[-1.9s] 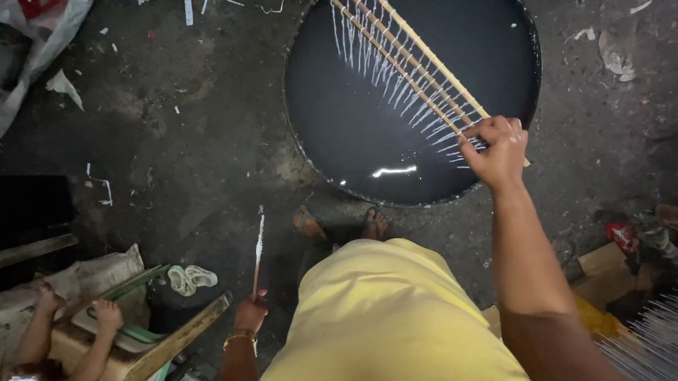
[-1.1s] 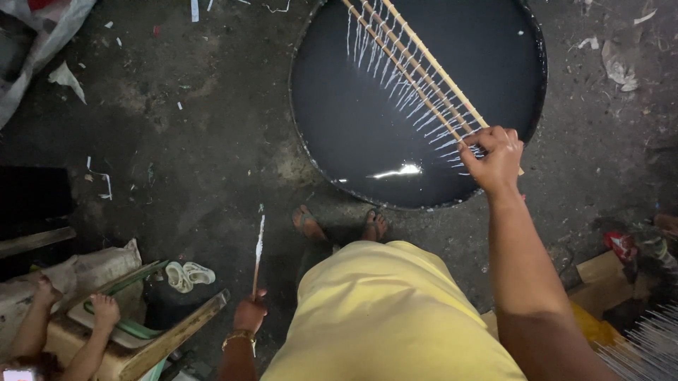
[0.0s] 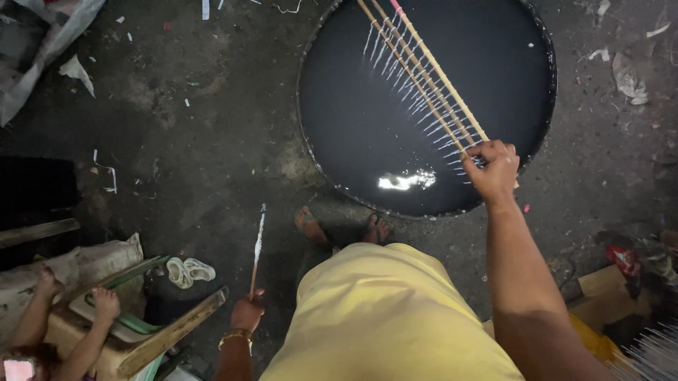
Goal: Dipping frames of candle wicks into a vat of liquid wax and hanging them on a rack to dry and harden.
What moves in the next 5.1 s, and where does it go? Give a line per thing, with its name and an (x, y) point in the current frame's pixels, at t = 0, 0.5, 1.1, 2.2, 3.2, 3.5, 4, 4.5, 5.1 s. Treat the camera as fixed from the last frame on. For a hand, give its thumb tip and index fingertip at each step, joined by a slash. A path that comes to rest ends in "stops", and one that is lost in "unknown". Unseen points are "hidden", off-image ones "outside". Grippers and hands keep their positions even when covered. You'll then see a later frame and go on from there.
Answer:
bundle of three wooden rods with white wicks: (429, 85) (428, 84) (434, 86) (521, 34) (532, 30) (550, 20) (573, 27) (602, 36) (616, 40)
wax-coated wooden stick: (257, 252) (255, 252) (252, 257) (439, 101) (463, 88) (417, 128) (423, 158) (469, 147) (450, 176)
left hand: (260, 300)/(265, 291) (258, 297)/(264, 291) (261, 302)/(260, 290) (350, 144)/(365, 118) (384, 124)/(398, 102) (361, 147)/(372, 135) (348, 183)/(363, 168) (387, 169)/(405, 151) (354, 192)/(380, 178)
right hand: (465, 155)/(466, 154) (463, 156)/(464, 155) (462, 156)/(463, 156) (606, 130)/(622, 121) (630, 148)/(653, 142) (668, 148)/outside outside outside outside

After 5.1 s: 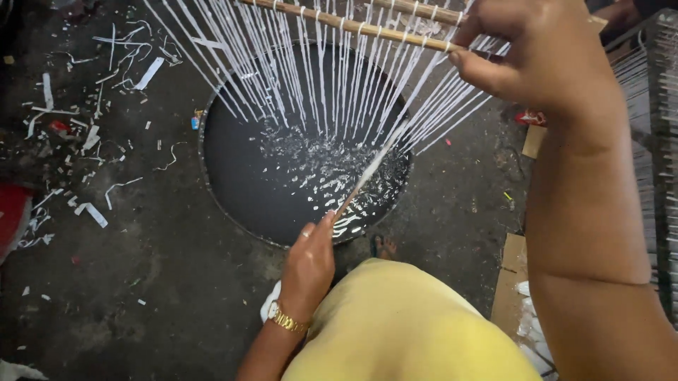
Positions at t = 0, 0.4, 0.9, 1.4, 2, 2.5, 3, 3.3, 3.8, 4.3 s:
bundle of three wooden rods with white wicks: (366, 40) (367, 47) (372, 40) (374, 38) (382, 35) (397, 34) (400, 35) (398, 30) (401, 28) (412, 27)
wax-coated wooden stick: (370, 171) (392, 132) (370, 173) (361, 155) (367, 154) (363, 162) (381, 139) (368, 168) (394, 137) (374, 173)
left hand: (324, 238)/(331, 213) (352, 192)/(357, 167) (340, 215)/(342, 208) (327, 227)/(324, 202) (334, 206)/(335, 193) (319, 232)/(322, 209) (341, 194)/(343, 177) (337, 209)/(339, 207) (340, 208)/(343, 185) (334, 218)/(338, 208)
right hand: (457, 53)/(464, 49) (449, 62)/(465, 60) (462, 60)/(467, 54) (462, 55)/(470, 52) (473, 56)/(481, 51) (486, 57)/(492, 51) (490, 58)/(501, 52) (492, 54)/(500, 49) (492, 52)/(501, 46) (500, 52)/(506, 45)

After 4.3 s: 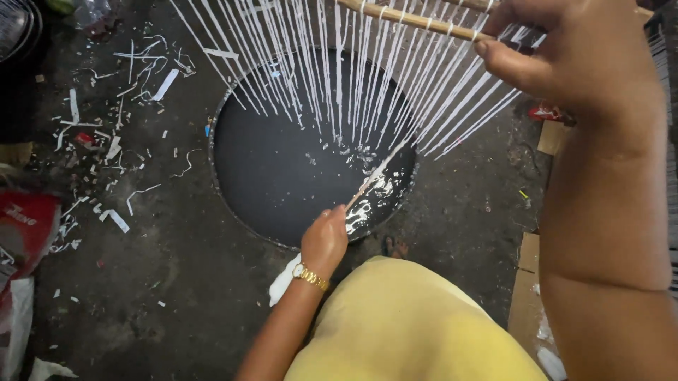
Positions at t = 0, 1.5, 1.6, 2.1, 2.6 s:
wax-coated wooden stick: (376, 174) (324, 156) (318, 183) (286, 143) (296, 185)
left hand: (337, 219)/(341, 209) (301, 206)/(309, 202) (294, 225)/(300, 228) (272, 211)/(268, 194) (274, 235)/(280, 226)
right hand: (488, 50)/(494, 42) (488, 50)/(491, 31) (496, 45)/(503, 27) (507, 49)/(515, 31) unknown

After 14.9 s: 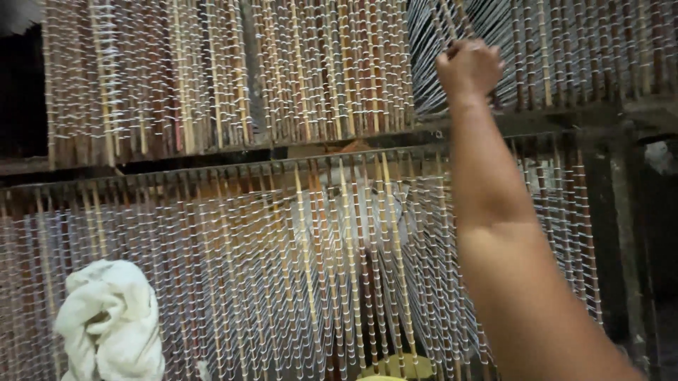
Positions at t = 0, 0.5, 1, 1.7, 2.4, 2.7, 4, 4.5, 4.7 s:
bundle of three wooden rods with white wicks: (453, 26) (515, 22) (394, 369) outside outside outside outside outside outside
right hand: (443, 54)/(448, 56) (550, 10)/(567, 14) outside outside outside outside outside outside outside

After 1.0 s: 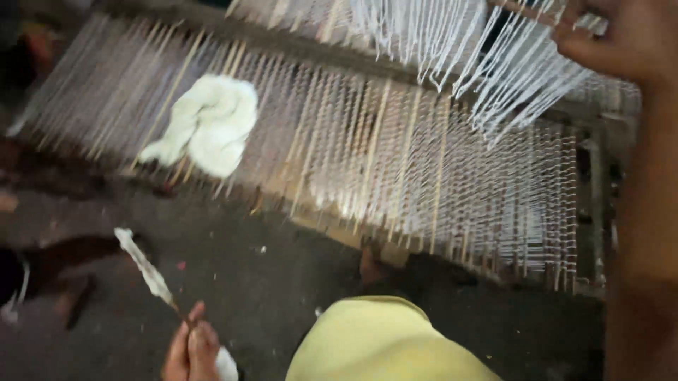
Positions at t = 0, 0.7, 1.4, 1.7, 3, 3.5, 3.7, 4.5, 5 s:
wax-coated wooden stick: (156, 282) (284, 264) (289, 258) (289, 261) outside outside outside outside outside
bundle of three wooden rods with white wicks: (498, 37) (225, 304) (240, 371) outside outside outside outside outside outside
left hand: (188, 328)/(197, 309) outside/(221, 343) (287, 376)/(249, 346) (304, 374)/(268, 349) outside outside outside outside outside
right hand: (553, 43)/(562, 38) (365, 279)/(357, 268) (331, 292)/(333, 283) (336, 292)/(331, 282) outside outside outside outside outside

